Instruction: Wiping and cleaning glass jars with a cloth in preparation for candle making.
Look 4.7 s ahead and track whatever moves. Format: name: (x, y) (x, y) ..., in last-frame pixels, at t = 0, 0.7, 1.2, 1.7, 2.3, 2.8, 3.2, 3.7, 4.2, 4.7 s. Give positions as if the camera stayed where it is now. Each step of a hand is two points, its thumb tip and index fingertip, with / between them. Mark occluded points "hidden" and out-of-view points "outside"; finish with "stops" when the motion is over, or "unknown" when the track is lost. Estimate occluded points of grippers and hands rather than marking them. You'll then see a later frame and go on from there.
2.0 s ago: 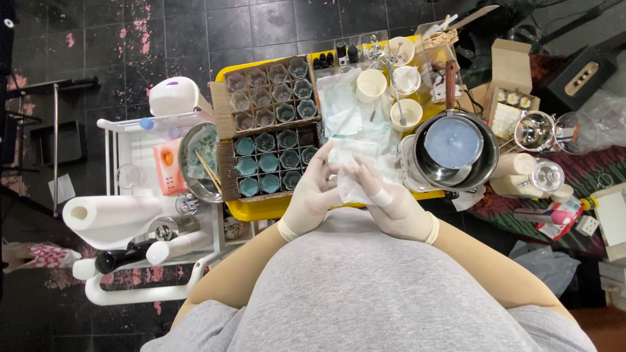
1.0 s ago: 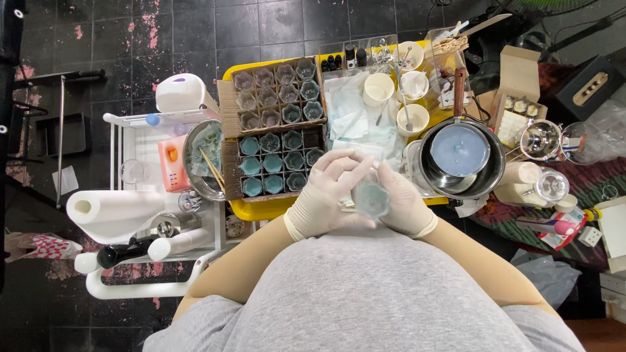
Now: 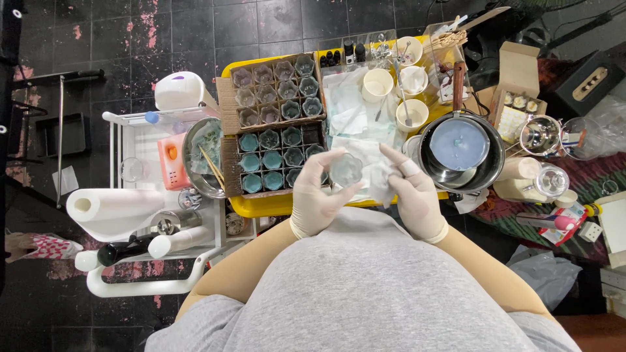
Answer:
small faceted glass jar: (345, 171) (345, 171) (355, 166) (366, 174) (372, 179) (372, 179) (372, 181) (357, 186) (369, 185) (370, 185)
white wiping cloth: (381, 179) (375, 208) (373, 205) (468, 200) (475, 196) (481, 199) (451, 209) (489, 204) (491, 198) (495, 192)
left hand: (359, 185)/(341, 152) (350, 174)/(355, 159) (360, 178)/(362, 150) (372, 188)/(368, 159) (377, 192)/(374, 163) (379, 193)/(374, 163) (379, 197)/(377, 163) (364, 204)/(361, 172) (374, 204)/(372, 171) (376, 204)/(374, 170)
right hand: (389, 181)/(381, 149) (377, 203)/(359, 167) (374, 205)/(370, 161) (466, 200)/(466, 163) (478, 193)/(476, 161) (486, 192)/(490, 163) (465, 197)/(438, 167) (484, 199)/(477, 170) (489, 198)/(495, 197) (495, 189)/(490, 157)

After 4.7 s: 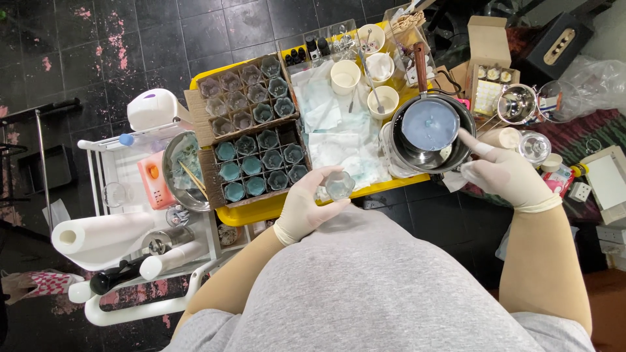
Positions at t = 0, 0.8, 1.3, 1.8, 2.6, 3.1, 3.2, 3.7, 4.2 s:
small faceted glass jar: (338, 185) (341, 190) (341, 189) (330, 182) (327, 195) (274, 145) (270, 137) stops
white wiping cloth: (468, 174) (461, 174) (471, 175) (340, 179) (324, 175) (333, 172) (339, 174) (349, 180) (342, 181)
left hand: (346, 203)/(341, 169) (347, 208)/(345, 173) (347, 208)/(344, 173) (337, 190)/(330, 171) (337, 208)/(330, 183) (294, 155)/(280, 136) (285, 146)/(272, 129) (287, 145)/(265, 131) (290, 164)/(268, 153)
right hand: (466, 171)/(459, 140) (474, 168)/(450, 128) (475, 171)/(475, 131) (345, 192)/(338, 160) (333, 176)/(319, 167) (334, 176)/(321, 161) (338, 176)/(324, 161) (350, 175)/(334, 169) (349, 177)/(333, 174)

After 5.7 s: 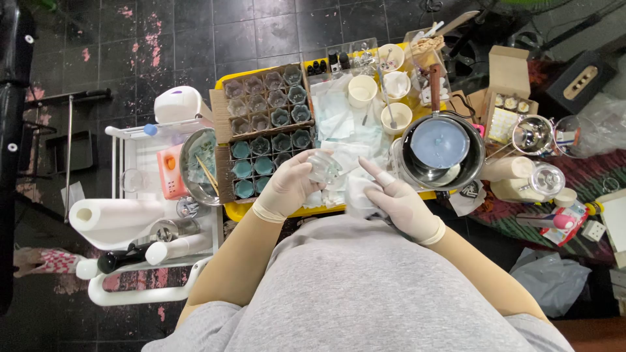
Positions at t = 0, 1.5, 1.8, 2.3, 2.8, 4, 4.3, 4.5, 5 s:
small faceted glass jar: (324, 167) (356, 198) (343, 192) (351, 186) (361, 197) (328, 189) (327, 185) (325, 188) (331, 177)
white wiping cloth: (361, 196) (363, 186) (361, 188) (364, 177) (366, 178) (356, 168) (355, 201) (351, 206) (360, 211)
left hand: (309, 165)/(328, 151) (363, 213)/(361, 190) (356, 200)/(344, 176) (361, 205)/(348, 161) (367, 211)/(363, 171) (336, 209)/(339, 175) (335, 203)/(331, 165) (336, 196)/(329, 166) (340, 191)/(332, 162)
right hand: (367, 194)/(359, 162) (362, 182)/(358, 179) (356, 187)/(353, 174) (375, 163)/(350, 166) (363, 181)/(359, 165) (374, 175)/(365, 167) (355, 204)/(346, 169) (347, 210)/(332, 175) (354, 199)/(336, 178)

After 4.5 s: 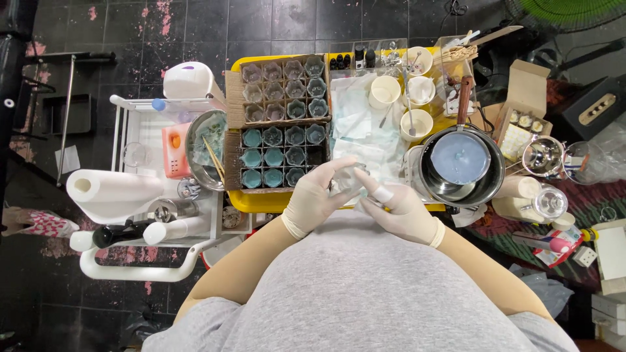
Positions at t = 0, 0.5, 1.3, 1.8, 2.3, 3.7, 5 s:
small faceted glass jar: (346, 181) (352, 170) (375, 176) (367, 176) (370, 178) (369, 179) (370, 188)
white wiping cloth: (370, 202) (377, 208) (434, 216) (383, 207) (386, 214) (430, 220) (399, 209)
left hand: (356, 190)/(353, 160) (360, 186)/(355, 156) (379, 193)/(381, 160) (380, 194)/(376, 159) (380, 193)/(378, 160) (377, 191)/(372, 163) (378, 207)/(377, 170)
right hand: (365, 206)/(355, 169) (373, 196)/(356, 173) (431, 196)/(410, 172) (378, 209)/(384, 166) (386, 209)/(382, 175) (430, 199)/(408, 174) (402, 213)/(383, 186)

